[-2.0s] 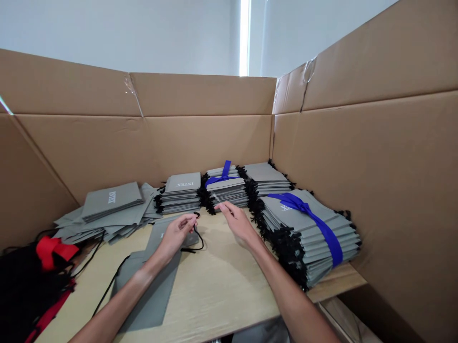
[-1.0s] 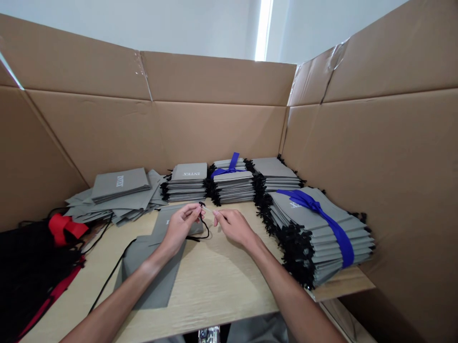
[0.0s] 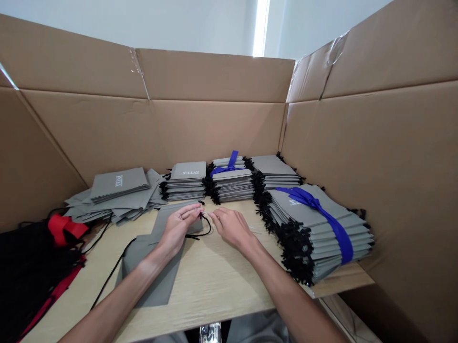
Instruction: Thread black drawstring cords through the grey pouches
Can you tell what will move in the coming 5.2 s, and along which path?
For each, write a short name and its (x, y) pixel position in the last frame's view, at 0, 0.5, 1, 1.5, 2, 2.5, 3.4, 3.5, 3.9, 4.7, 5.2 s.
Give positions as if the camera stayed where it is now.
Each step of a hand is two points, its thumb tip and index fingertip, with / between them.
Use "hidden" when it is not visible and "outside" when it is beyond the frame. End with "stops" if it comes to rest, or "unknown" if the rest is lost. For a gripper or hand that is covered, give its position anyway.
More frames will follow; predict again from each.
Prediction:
grey drawstring pouch: (153, 276) (153, 276) (149, 294) (153, 294) (172, 255) (177, 260) (174, 271) (174, 271) (176, 267) (180, 267) (181, 262)
black drawstring cord: (203, 233) (203, 236) (200, 245) (201, 247) (204, 225) (203, 228) (206, 234) (206, 234) (206, 233) (211, 236) (209, 231)
thin metal threading needle: (212, 215) hidden hidden hidden (253, 226) (251, 231) (257, 233) (257, 233) (257, 230) hidden hidden
left hand: (203, 210)/(200, 206) (201, 215)/(200, 214) (166, 273)/(168, 271) (186, 262)/(184, 253) (197, 227)/(190, 227) (201, 228)/(200, 226) (205, 233)/(205, 234) (206, 234)/(205, 233) (205, 231)/(202, 231) (207, 231)/(202, 233) (202, 226)/(201, 230)
right hand: (209, 215)/(209, 221) (203, 221)/(202, 215) (214, 219)/(209, 217) (213, 223)/(207, 222) (215, 222)/(210, 220) (208, 233)/(204, 233) (216, 235)/(209, 235) (216, 235)/(209, 235) (216, 236)/(209, 237) (213, 232)/(208, 230) (216, 225)/(210, 229)

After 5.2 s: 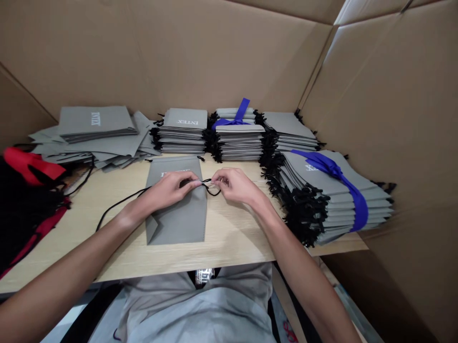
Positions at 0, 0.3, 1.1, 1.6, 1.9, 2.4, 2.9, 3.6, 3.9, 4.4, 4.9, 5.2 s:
grey drawstring pouch: (177, 215) (182, 215) (181, 210) (185, 217) (182, 218) (203, 199) (204, 200) (198, 206) (196, 204) (203, 208) (203, 206) (208, 204)
black drawstring cord: (209, 188) (123, 201) (208, 176) (117, 206) (121, 207) (153, 199) (137, 211) (145, 212) (141, 214) (140, 217) (179, 167) (151, 206)
left hand: (202, 182)/(200, 186) (205, 183)/(203, 186) (197, 178)/(199, 183) (202, 182)/(204, 189) (197, 178)/(203, 181) (161, 148)/(167, 149) (173, 162)/(177, 169) (182, 160)/(182, 161) (182, 161)/(182, 165) (173, 172)/(177, 172) (182, 172)/(184, 177) (163, 173)/(164, 183)
right hand: (217, 183)/(210, 186) (211, 184)/(205, 185) (218, 182)/(213, 183) (208, 184)/(202, 180) (205, 183)/(204, 188) (226, 171)/(232, 179) (224, 173)/(227, 180) (207, 174)/(208, 182) (207, 174)/(208, 181) (207, 179)/(209, 182) (207, 179)/(210, 181) (211, 177)/(214, 180)

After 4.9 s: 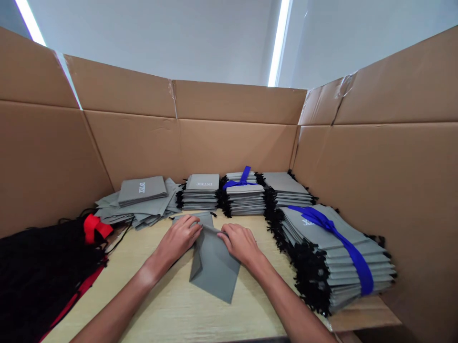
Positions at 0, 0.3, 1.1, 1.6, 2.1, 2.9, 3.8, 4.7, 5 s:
black drawstring cord: (198, 224) (174, 262) (190, 238) (201, 224) (200, 223) (200, 226) (201, 223) (198, 234) (197, 232)
left hand: (200, 229)/(201, 233) (188, 231)/(185, 239) (188, 214)/(183, 212) (204, 218)/(200, 219) (202, 218)/(201, 218) (199, 215)/(196, 214) (205, 221)/(203, 217) (196, 227)/(207, 228) (205, 225)/(206, 226)

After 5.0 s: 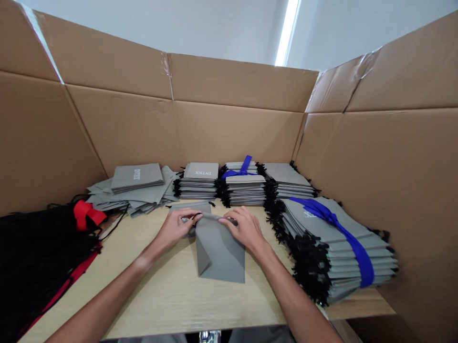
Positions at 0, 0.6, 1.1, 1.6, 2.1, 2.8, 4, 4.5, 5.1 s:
grey drawstring pouch: (220, 249) (216, 241) (218, 241) (212, 243) (201, 242) (177, 233) (192, 241) stops
black drawstring cord: (195, 222) (238, 216) (241, 217) (238, 221) (232, 221) (208, 211) (225, 222) stops
left hand: (203, 215)/(204, 216) (197, 211)/(198, 212) (198, 214)/(198, 217) (197, 210)/(200, 205) (192, 210)/(194, 210) (173, 202)/(172, 205) (187, 206)/(188, 209) stops
right hand: (221, 220)/(224, 222) (232, 219)/(232, 221) (232, 219)/(241, 220) (227, 220)/(238, 223) (234, 213)/(239, 219) (239, 208)/(246, 216) (221, 217)/(219, 230) (222, 219)/(219, 229) (221, 227)/(219, 224)

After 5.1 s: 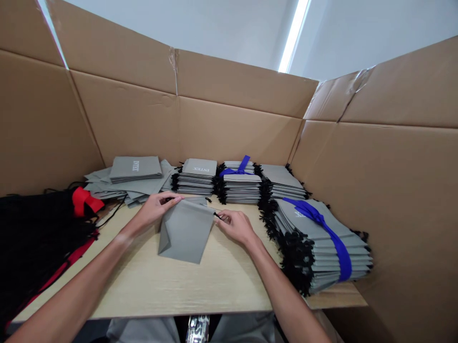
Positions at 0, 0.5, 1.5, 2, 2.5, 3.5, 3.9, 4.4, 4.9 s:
grey drawstring pouch: (185, 231) (186, 231) (182, 229) (190, 232) (204, 237) (209, 236) stops
black drawstring cord: (219, 216) (217, 219) (217, 217) (226, 213) (191, 201) (191, 203) stops

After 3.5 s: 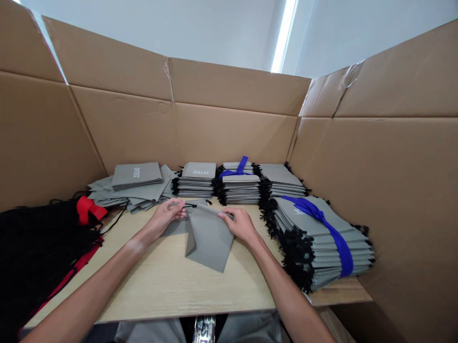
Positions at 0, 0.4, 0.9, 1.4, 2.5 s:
grey drawstring pouch: (210, 237) (212, 238) (212, 238) (212, 238) (192, 236)
black drawstring cord: (190, 206) (189, 207) (189, 207) (188, 207) (218, 213)

